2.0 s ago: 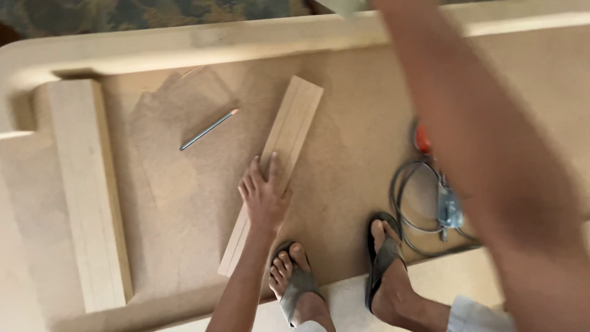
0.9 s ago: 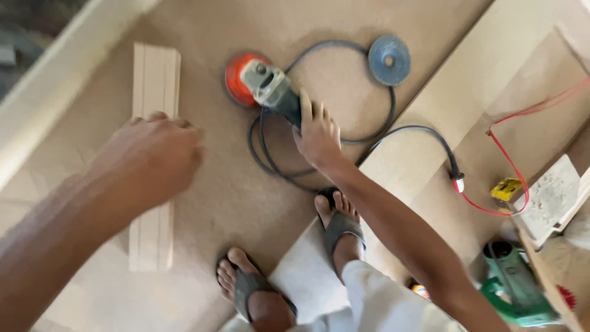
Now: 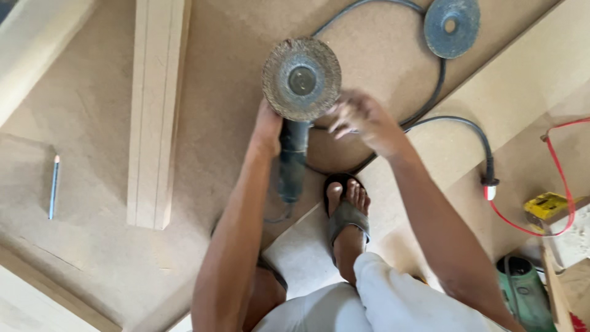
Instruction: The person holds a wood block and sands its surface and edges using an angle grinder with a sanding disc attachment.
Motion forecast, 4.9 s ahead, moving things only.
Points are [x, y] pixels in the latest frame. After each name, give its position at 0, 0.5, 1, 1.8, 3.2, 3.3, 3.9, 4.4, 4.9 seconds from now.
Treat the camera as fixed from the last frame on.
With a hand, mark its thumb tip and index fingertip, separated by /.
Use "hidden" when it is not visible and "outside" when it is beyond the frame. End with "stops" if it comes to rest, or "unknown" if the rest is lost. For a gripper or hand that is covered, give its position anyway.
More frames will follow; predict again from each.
angle grinder with orange backing pad: [295, 134] [311, 141] [309, 148] [317, 143] [299, 146] [301, 146] [306, 144] stops
worn gray-brown sanding disc: [301, 79] [320, 93] [322, 102] [321, 84] [309, 100] [312, 99] [317, 96] [317, 88] [316, 88]
round metal lock nut: [301, 80] [319, 98] [324, 109] hidden [307, 108] [310, 107] [319, 104] [321, 96] [320, 96]
left hand: [284, 89]/[293, 83] [296, 92]/[304, 97] [306, 101]/[307, 95] [307, 97]/[310, 89] [293, 100]/[292, 92] [297, 98]/[293, 93] [303, 96]/[300, 90] stops
right hand: [334, 113]/[326, 99] [335, 92]/[332, 75] [336, 88]/[338, 97] [298, 121]/[325, 60] [311, 106]/[323, 48] [336, 81]/[353, 42] [326, 100]/[323, 80] [322, 103]/[323, 85] [320, 107]/[327, 80]

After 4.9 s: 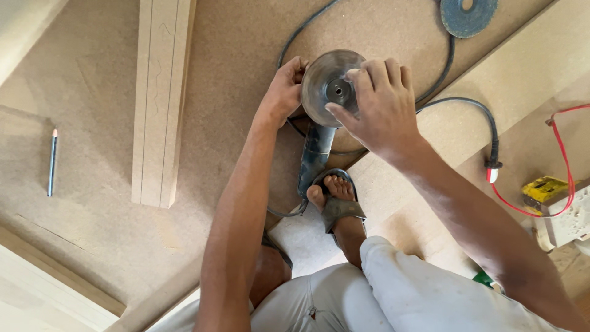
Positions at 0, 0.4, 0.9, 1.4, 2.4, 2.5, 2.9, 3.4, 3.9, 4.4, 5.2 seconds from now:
angle grinder with orange backing pad: [320, 138] [321, 138] [332, 138] [329, 129] [317, 130] [317, 130] [323, 127] [325, 129] stops
worn gray-brown sanding disc: [336, 89] [339, 89] [373, 95] [369, 80] [447, 217] stops
blue sanding disc: [468, 11] [468, 11] [468, 11] [468, 11] [468, 11] [468, 11] outside [354, 71] [347, 73] [352, 78] [350, 79]
round metal lock nut: [338, 91] [341, 92] [405, 63] [410, 87] hidden hidden hidden hidden [417, 57] [438, 39] [477, 3]
left hand: [321, 81]/[318, 73] [322, 80]/[319, 73] [324, 85]/[312, 82] [330, 81]/[321, 82] [325, 85]/[328, 74] [327, 86]/[329, 75] [306, 75]/[313, 65] [324, 72]/[321, 60] [327, 75]/[322, 63] [329, 81]/[324, 71] [331, 77]/[325, 65]
right hand: [337, 104]/[347, 73] [335, 105]/[339, 66] [394, 75]/[388, 58] [384, 83]/[391, 85] [492, 73]/[480, 75] [484, 25]/[484, 35] outside/[478, 6] [371, 88]/[386, 63] [401, 65]/[405, 54] [408, 57]/[399, 33] [491, 14]/outside

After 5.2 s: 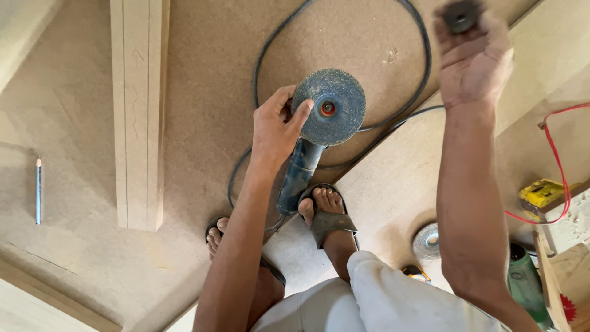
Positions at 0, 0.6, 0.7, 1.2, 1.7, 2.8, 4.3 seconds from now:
blue sanding disc: [328, 107] [331, 106] [328, 107] [337, 114] [337, 114] [340, 106] [340, 106]
round metal lock nut: [461, 16] [393, 34] [391, 33] [379, 52] [349, 88] [343, 107] [341, 105]
left hand: [313, 98]/[307, 86] [316, 97]/[306, 88] [312, 93]/[303, 84] [306, 80]/[303, 67] [339, 86]/[338, 88] [322, 108]/[314, 100] [320, 108]/[314, 98]
right hand: [475, 28]/[466, 5] [384, 32]/[386, 15] [387, 29]/[387, 20] [390, 56]/[386, 34] [352, 109]/[353, 70] [339, 124]/[344, 92] [339, 131]/[342, 93]

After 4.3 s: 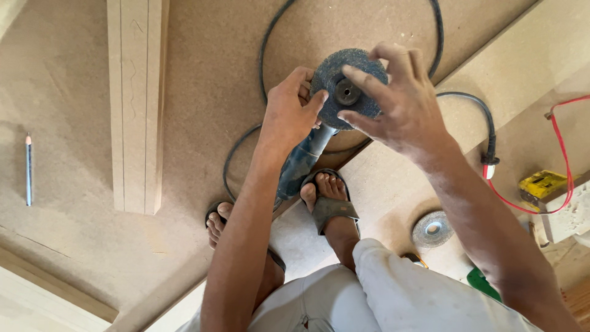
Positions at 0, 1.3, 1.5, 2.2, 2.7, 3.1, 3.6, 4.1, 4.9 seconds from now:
left hand: [325, 93]/[319, 83] [326, 91]/[318, 81] [325, 92]/[319, 81] [325, 92]/[317, 80] [321, 90]/[316, 73] [321, 91]/[314, 83] [321, 92]/[313, 87] [323, 90]/[314, 86] [303, 73]/[312, 78]
right hand: [343, 118]/[350, 78] [346, 115]/[342, 84] [335, 112]/[347, 79] [343, 116]/[337, 86] [346, 132]/[356, 57] [348, 113]/[341, 79] [341, 132]/[359, 95] [335, 138]/[349, 90] [348, 161]/[350, 116]

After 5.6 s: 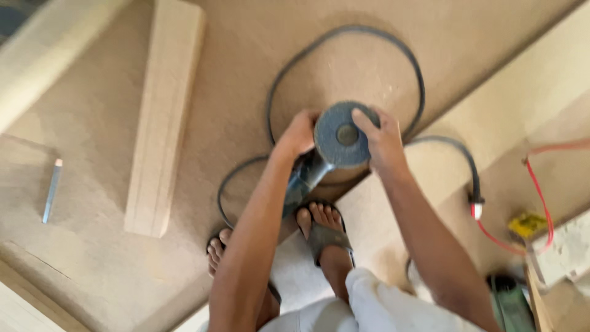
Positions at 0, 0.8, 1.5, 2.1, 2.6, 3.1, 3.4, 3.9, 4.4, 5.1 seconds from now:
wood block with pencil lines: [164, 118] [164, 118] [164, 118] [164, 118] [164, 118] [164, 118] [164, 118] [164, 118] [193, 102] [244, 60]
angle grinder with orange backing pad: [313, 169] [320, 208] [303, 185] [289, 157] [295, 152] [301, 159] [302, 155] [393, 108] [423, 102] [473, 92]
blue sanding disc: [348, 135] [318, 167] [309, 139] [304, 105] [315, 107] [314, 107] [296, 101] [423, 17] [452, 10] outside
round metal lock nut: [348, 135] [318, 167] [309, 138] [305, 103] hidden hidden hidden [423, 19] [451, 13] [497, 2]
left hand: [332, 128]/[332, 122] [305, 164]/[312, 160] [289, 129]/[296, 125] [287, 92]/[292, 87] [294, 90]/[309, 88] [297, 97]/[300, 93] [283, 90]/[293, 86] [316, 89]/[317, 62] [219, 127]/[162, 107] [261, 91]/[220, 55]
right hand: [356, 112]/[351, 112] [343, 162]/[342, 159] [324, 105]/[316, 93] [313, 73]/[303, 50] [320, 153]/[270, 125] [306, 137]/[274, 107] [305, 148]/[274, 96] [425, 119]/[376, 108] [526, 140]/[537, 141] [466, 99]/[469, 76]

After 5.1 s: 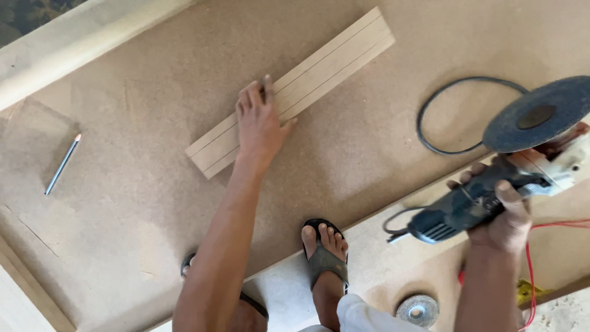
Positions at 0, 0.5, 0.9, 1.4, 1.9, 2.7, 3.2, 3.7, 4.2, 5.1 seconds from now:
wood block with pencil lines: [291, 94] [278, 98] [270, 102] [267, 105] [263, 111] [270, 109] [276, 109] [282, 111] [286, 112] [288, 110]
angle grinder with orange backing pad: [502, 183] [416, 155] [425, 160] [426, 162] [414, 142] [325, 159] [398, 117] [476, 93] [333, 160] [443, 113]
blue sanding disc: [539, 114] [427, 82] [445, 86] [447, 86] [375, 88] [284, 128] [361, 87] [440, 55] [295, 126] [405, 77]
round metal lock nut: [537, 116] [424, 85] [442, 88] [444, 88] hidden hidden hidden hidden hidden hidden
left hand: [291, 125]/[264, 82] [272, 138]/[228, 102] [265, 147]/[228, 103] [240, 139]/[220, 106] [240, 154]/[227, 110] [240, 158]/[219, 117] [239, 160]/[221, 119] [240, 160]/[223, 119] [247, 145]/[235, 106] [248, 152]/[234, 106]
right hand: [499, 187]/[497, 167] [442, 153]/[408, 138] [464, 161]/[418, 141] [448, 152]/[423, 135] [389, 153]/[404, 134] [321, 181]/[335, 148] [383, 139]/[400, 111] [449, 107]/[467, 91] [328, 182]/[347, 156] [421, 129]/[439, 105]

